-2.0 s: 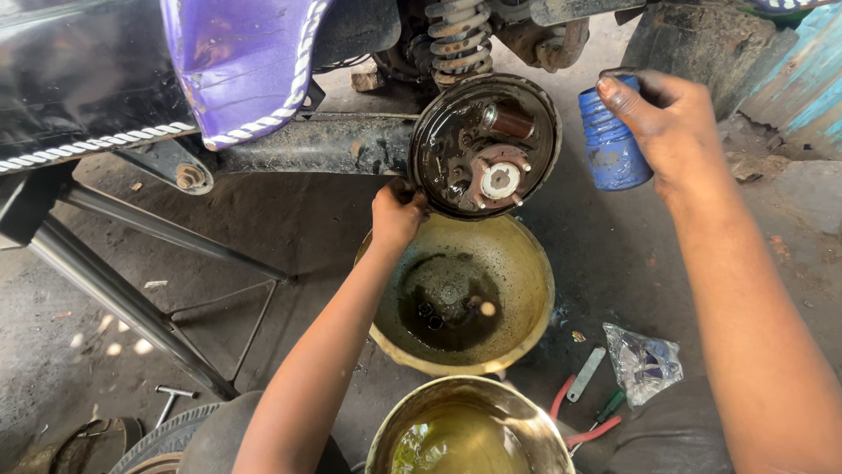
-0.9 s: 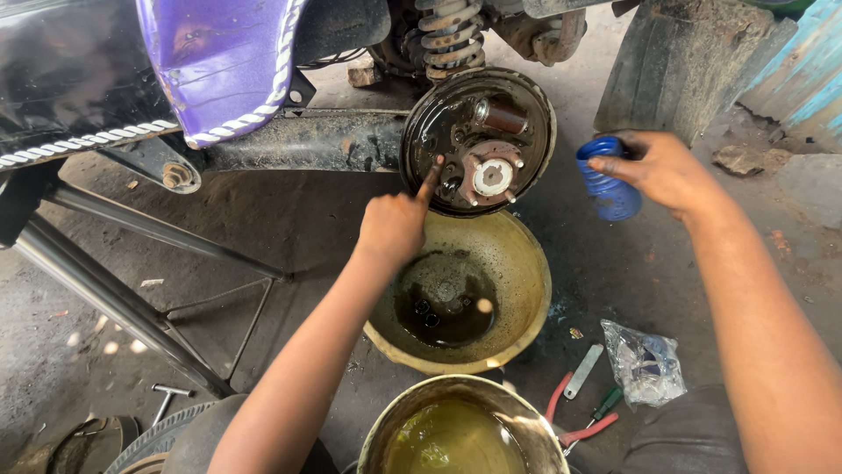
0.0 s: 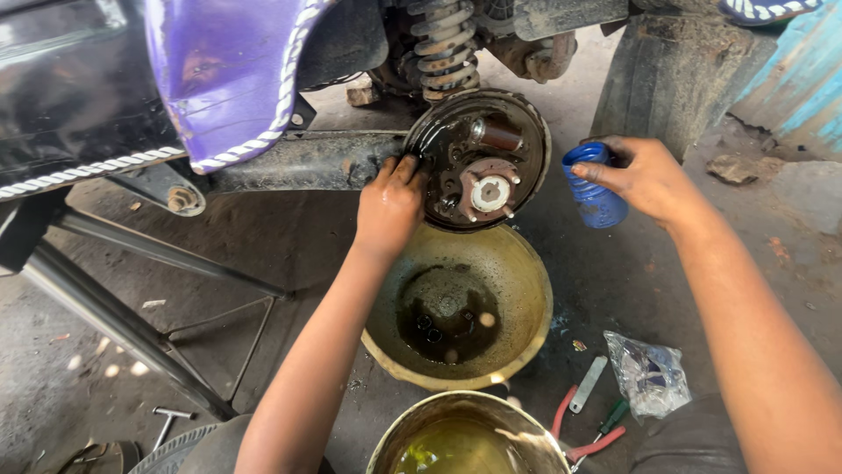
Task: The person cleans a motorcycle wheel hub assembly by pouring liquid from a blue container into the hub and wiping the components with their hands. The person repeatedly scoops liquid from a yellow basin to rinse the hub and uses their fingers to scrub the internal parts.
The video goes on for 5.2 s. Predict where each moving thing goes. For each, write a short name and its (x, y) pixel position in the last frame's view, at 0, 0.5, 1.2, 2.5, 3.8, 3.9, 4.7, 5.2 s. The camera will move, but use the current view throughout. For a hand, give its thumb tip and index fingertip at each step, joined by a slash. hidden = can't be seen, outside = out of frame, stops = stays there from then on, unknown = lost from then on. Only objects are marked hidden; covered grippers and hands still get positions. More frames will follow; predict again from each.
blue ribbed plastic container: (595, 186) (593, 186) (586, 185) (575, 151) (582, 160) (588, 161) (600, 172) (558, 130)
left hand: (415, 185)/(422, 169) (417, 190)/(424, 173) (428, 180)/(432, 158) (448, 170)/(418, 111) (429, 155)/(431, 94) (424, 157)/(430, 94) (441, 131)/(430, 117) (478, 120)/(442, 94)
right hand: (577, 175)/(587, 153) (574, 171)/(585, 154) (569, 171)/(580, 151) (536, 133)/(552, 118) (575, 120)/(573, 116) (588, 123)/(583, 121) (595, 142)/(604, 132) (521, 129)/(538, 106)

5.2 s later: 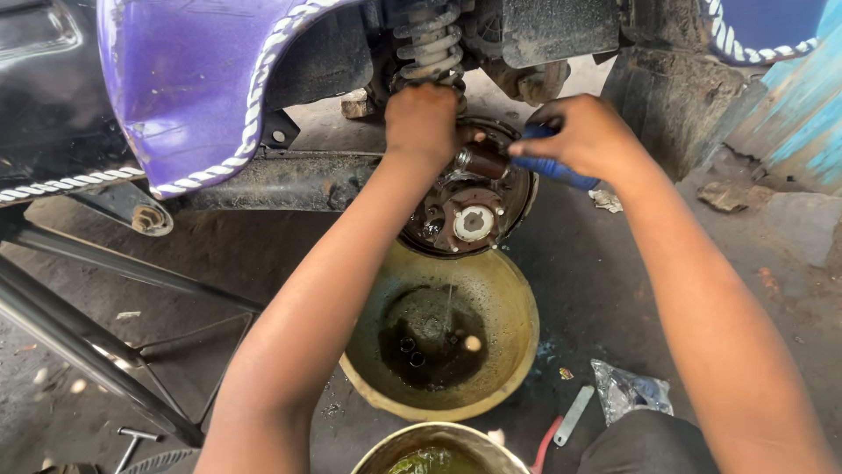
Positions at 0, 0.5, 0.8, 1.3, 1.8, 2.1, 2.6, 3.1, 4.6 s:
blue ribbed plastic container: (555, 157) (588, 175) (592, 184) (537, 152) (607, 183) (592, 184) (527, 290) (455, 470) (487, 270)
left hand: (475, 142)/(440, 114) (420, 157)/(428, 126) (415, 170)/(410, 131) (472, 120)/(469, 118) (428, 169)/(441, 107) (440, 152)/(424, 143) (391, 193)/(390, 164) (400, 194)/(391, 166) (512, 293)/(488, 234)
right hand: (517, 154)/(536, 131) (600, 136)/(595, 140) (578, 161)/(584, 149) (492, 136)/(528, 117) (600, 139)/(603, 146) (586, 141)/(586, 151) (515, 281)/(495, 242) outside (520, 237)/(521, 228)

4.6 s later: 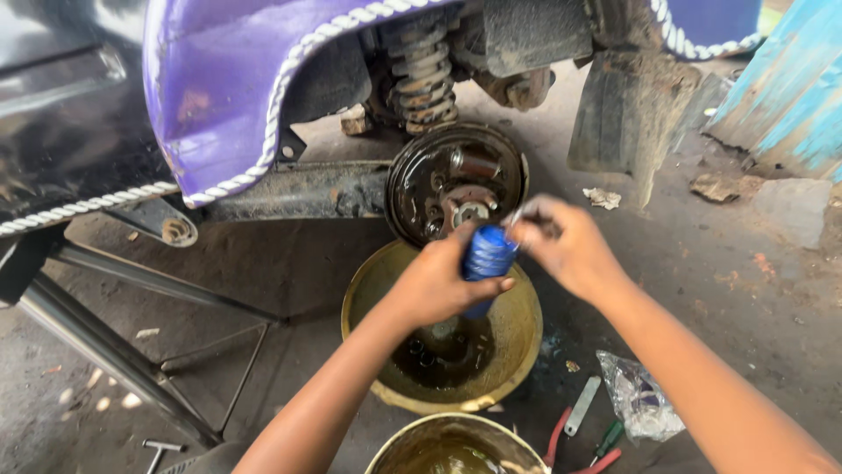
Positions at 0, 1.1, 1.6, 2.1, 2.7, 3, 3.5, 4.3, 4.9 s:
blue ribbed plastic container: (485, 269) (417, 169) (380, 160) (356, 157) (355, 160) (353, 163) (355, 163) (370, 174) (374, 178)
left hand: (510, 288)/(483, 234) (426, 195)/(404, 146) (407, 165)/(367, 132) (384, 159)/(338, 124) (384, 163)/(338, 127) (382, 167)/(328, 129) (381, 172)/(338, 132) (395, 190)/(356, 128) (402, 197)/(362, 133)
right hand: (514, 235)/(515, 227) (454, 175)/(467, 101) (436, 185)/(466, 99) (447, 182)/(468, 105) (429, 190)/(465, 105) (451, 173)/(476, 103) (459, 178)/(436, 172) (459, 184)/(438, 181) (456, 175)/(436, 176)

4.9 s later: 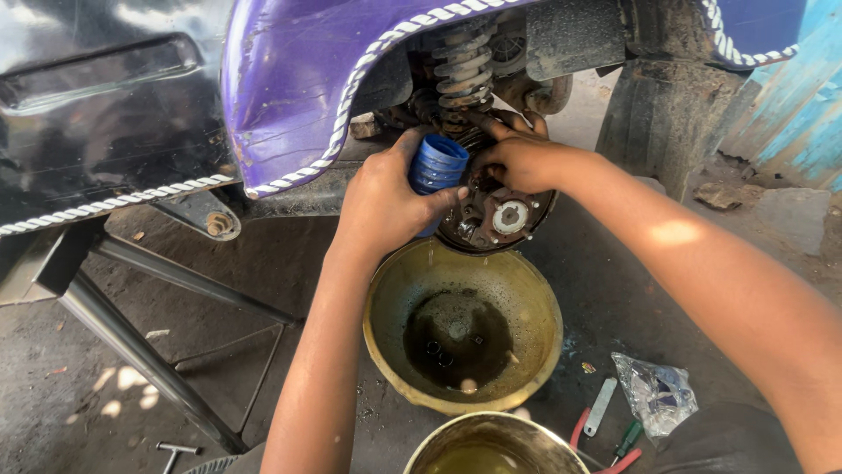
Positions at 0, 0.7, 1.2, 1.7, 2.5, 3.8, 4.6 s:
right hand: (495, 177)/(474, 178) (499, 185)/(471, 184) (440, 193)/(444, 147) (430, 233)/(435, 229) (447, 232)/(459, 229) (451, 241)/(463, 228) (434, 218)/(448, 195)

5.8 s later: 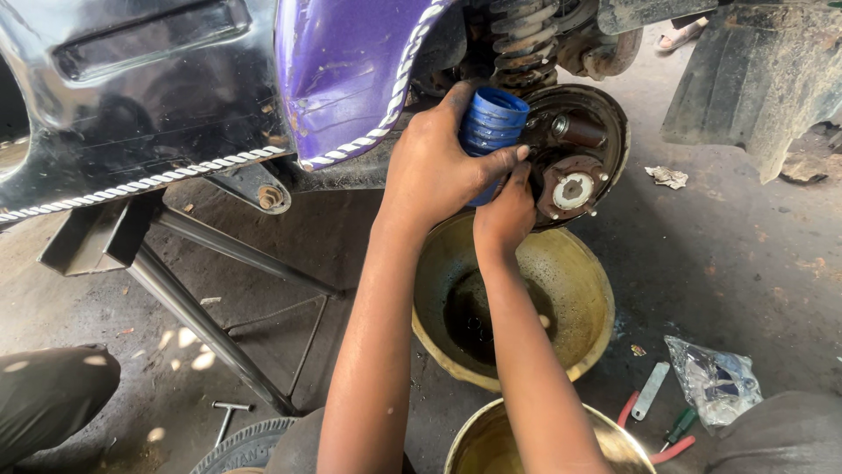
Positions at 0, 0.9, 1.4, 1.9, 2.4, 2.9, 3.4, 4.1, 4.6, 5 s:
blue ribbed plastic container: (489, 141) (496, 143) (485, 141) (582, 156) (646, 110) (654, 104) (666, 111) (669, 110) (671, 114) (670, 117)
left hand: (525, 156)/(478, 82) (529, 157)/(478, 78) (515, 153)/(476, 94) (609, 166)/(560, 89) (530, 137)/(493, 124) (544, 136)/(519, 115) (499, 163)/(500, 128) (513, 172)/(496, 134) (518, 167)/(491, 144) (514, 179)/(490, 141)
right hand: (489, 173)/(525, 152) (483, 202)/(505, 185) (476, 267)/(485, 252) (576, 201)/(566, 118) (642, 153)/(648, 85) (634, 121)/(669, 75) (650, 128)/(665, 88) (653, 127)/(669, 86) (654, 131)/(667, 93) (654, 131)/(669, 94)

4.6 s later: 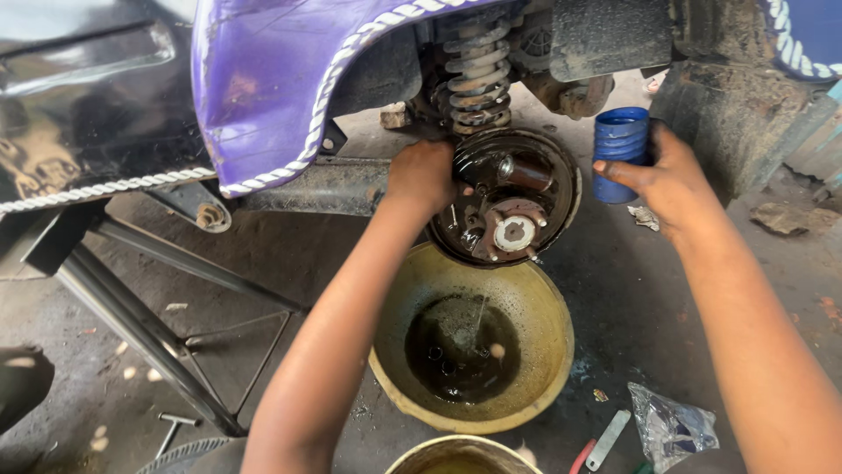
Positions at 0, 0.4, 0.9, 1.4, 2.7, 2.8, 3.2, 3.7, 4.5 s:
blue ribbed plastic container: (620, 154) (620, 156) (626, 154) (627, 156) (626, 172) (629, 169) (649, 162) (651, 159) (678, 168)
left hand: (467, 194)/(443, 167) (459, 206)/(441, 165) (446, 184)/(446, 141) (440, 235)/(443, 185) (421, 229)/(449, 177) (417, 249)/(442, 189) (405, 216)/(448, 173) (423, 261)/(442, 197) (416, 224)/(440, 175)
right hand: (601, 169)/(620, 131) (601, 170)/(622, 132) (606, 169)/(625, 129) (608, 170)/(627, 132) (608, 184)/(626, 148) (612, 184)/(632, 145) (628, 172)/(652, 141) (629, 172)/(652, 133) (660, 178)/(684, 137)

